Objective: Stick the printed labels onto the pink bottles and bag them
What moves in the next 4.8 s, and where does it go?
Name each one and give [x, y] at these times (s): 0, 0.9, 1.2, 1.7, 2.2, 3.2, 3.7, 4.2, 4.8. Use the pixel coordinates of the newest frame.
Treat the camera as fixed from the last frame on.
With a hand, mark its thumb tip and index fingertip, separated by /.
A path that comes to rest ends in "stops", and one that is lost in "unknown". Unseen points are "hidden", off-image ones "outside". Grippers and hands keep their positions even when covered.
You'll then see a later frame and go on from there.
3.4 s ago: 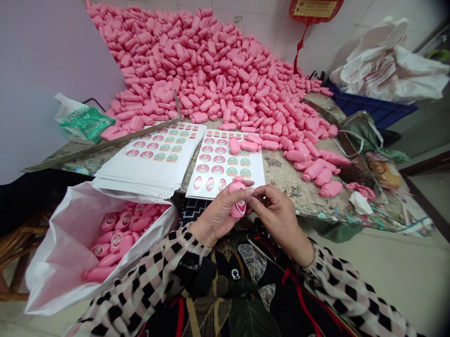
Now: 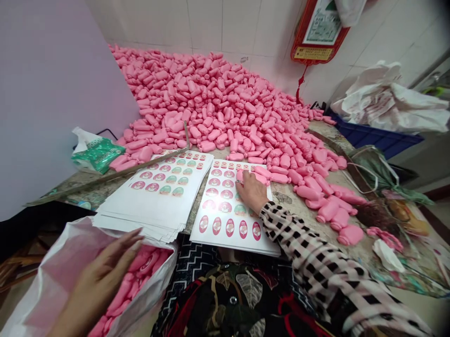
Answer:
pink bottle: [240, 176] [229, 225] [251, 247] [254, 258] [254, 259] [242, 237] [229, 232] [229, 233] [226, 234]
oval pink label: [257, 230] [257, 230] [257, 230] [257, 230] [257, 230] [267, 213] [231, 231] stops
left hand: [141, 245]/[140, 233] [247, 224]/[243, 219] [250, 252]/[259, 234] [250, 256]/[261, 241] [252, 257]/[266, 242] [255, 240]/[256, 228] [222, 205]/[240, 212] stops
right hand: [239, 182]/[243, 175] [268, 215]/[265, 214] [268, 224]/[266, 226] [268, 228]/[267, 229] [267, 231]/[265, 234] [272, 214]/[276, 217] [238, 229]/[243, 233] [237, 229]/[241, 233] [238, 236]/[245, 232]

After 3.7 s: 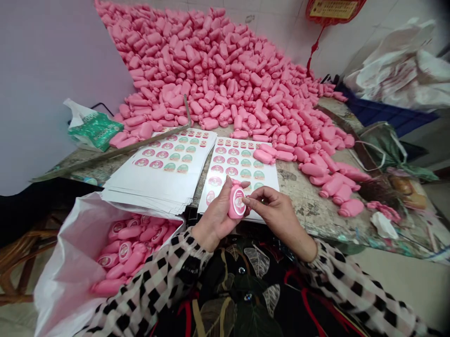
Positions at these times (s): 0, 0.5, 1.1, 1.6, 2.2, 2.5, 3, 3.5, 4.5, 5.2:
pink bottle: [237, 201] [237, 202] [235, 203] [236, 198] [185, 199] hidden hidden hidden hidden hidden
pink bottle: [264, 156] [264, 156] [264, 156] [264, 156] [264, 156] [264, 156] [243, 217] [244, 221] [247, 227] [245, 230]
oval pink label: [239, 201] [238, 201] [236, 202] [237, 198] [181, 195] hidden hidden hidden hidden hidden
oval pink label: [248, 201] [248, 201] [248, 201] [248, 201] [248, 201] [248, 201] [248, 201] [248, 201] [248, 201] [256, 193]
left hand: [229, 177]/[247, 184] [230, 179]/[249, 185] [230, 179]/[247, 183] [227, 180]/[242, 180] [204, 187]/[203, 187] unknown
right hand: [246, 198]/[250, 203] [245, 199]/[248, 203] [245, 205]/[251, 203] [238, 207]/[246, 200] [243, 199]/[242, 194] [271, 162]/[274, 155] [254, 213]/[253, 210] [261, 202]/[258, 201] [258, 201]/[257, 204] [261, 192]/[265, 196]

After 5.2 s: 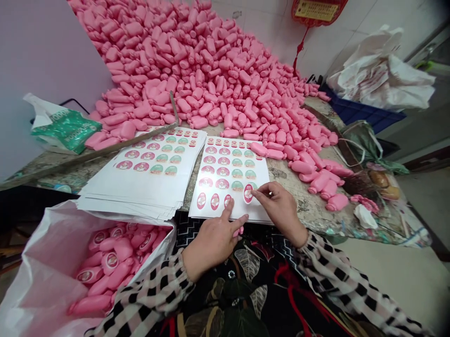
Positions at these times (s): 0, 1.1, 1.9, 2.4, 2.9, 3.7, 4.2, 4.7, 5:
pink bottle: [238, 231] [225, 212] [230, 219] hidden hidden hidden hidden hidden hidden
pink bottle: [301, 167] [301, 167] [301, 167] [301, 167] [301, 166] [212, 218] [227, 227] stops
oval pink label: [248, 193] [227, 211] [228, 219] hidden hidden hidden hidden hidden hidden
left hand: [238, 234]/[247, 215] [217, 187]/[234, 193] [247, 223]/[238, 204] unknown
right hand: [253, 192]/[257, 195] [233, 209]/[237, 211] [231, 207]/[236, 213] [288, 185]/[287, 182] [299, 173]/[303, 164] [240, 199]/[238, 199] [237, 199]/[237, 201] [238, 200]/[237, 202] [237, 202]/[236, 205]

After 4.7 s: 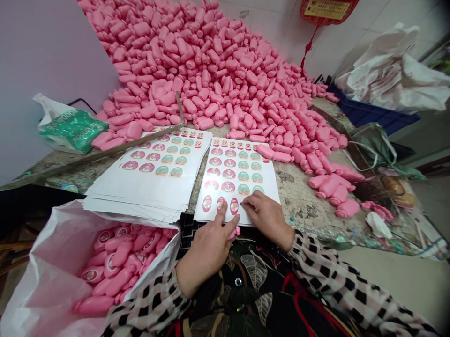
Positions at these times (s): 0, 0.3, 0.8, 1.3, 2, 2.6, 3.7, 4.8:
pink bottle: [234, 232] [236, 233] [238, 232] [236, 233] [216, 224] [237, 221] [237, 223] [230, 221]
oval pink label: [234, 206] [234, 206] [234, 206] [239, 199] [245, 199] [243, 220] [239, 225] [233, 222]
left hand: [230, 236]/[239, 217] [230, 235]/[241, 217] [231, 235]/[242, 214] [232, 236]/[242, 217] [218, 204]/[229, 205] [229, 200]/[245, 201] [230, 203]/[246, 203] [231, 209]/[232, 204]
right hand: [245, 204]/[244, 207] [244, 207]/[243, 209] [240, 206]/[244, 208] [244, 199]/[250, 202] [251, 201]/[256, 204] [252, 220]/[256, 222] [246, 225]/[250, 227] [242, 228]/[245, 225]

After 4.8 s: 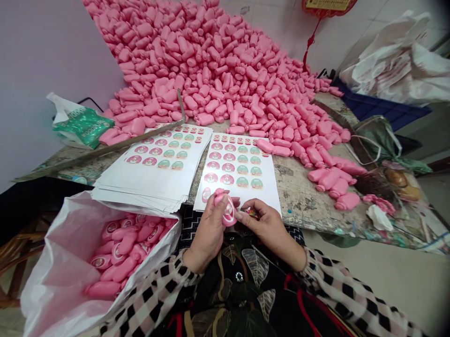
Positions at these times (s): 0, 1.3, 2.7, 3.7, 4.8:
pink bottle: [226, 209] [220, 212] [206, 230] hidden hidden
oval pink label: [229, 211] [217, 214] [202, 231] hidden hidden
small metal tool: [251, 213] [250, 228] [265, 239] hidden hidden
left hand: [226, 197]/[228, 193] [213, 195]/[225, 195] [195, 212]/[211, 214] unknown
right hand: [238, 216]/[241, 214] [239, 233]/[238, 227] [258, 245]/[258, 245] [260, 246]/[259, 245] [277, 210]/[273, 213]

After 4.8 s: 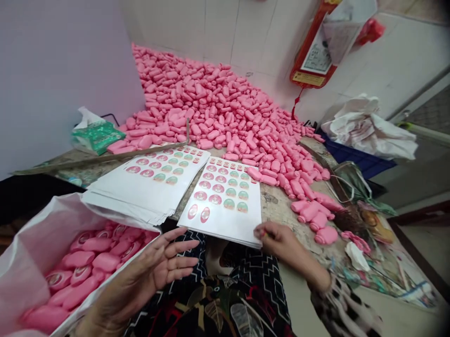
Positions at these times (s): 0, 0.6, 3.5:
pink bottle: [255, 174] [253, 171] [259, 191]
left hand: [164, 245]/[186, 230] [196, 240]/[208, 229] [194, 287]/[200, 269]
right hand: [258, 234]/[255, 237] [255, 179]/[253, 171] [236, 268]/[235, 264]

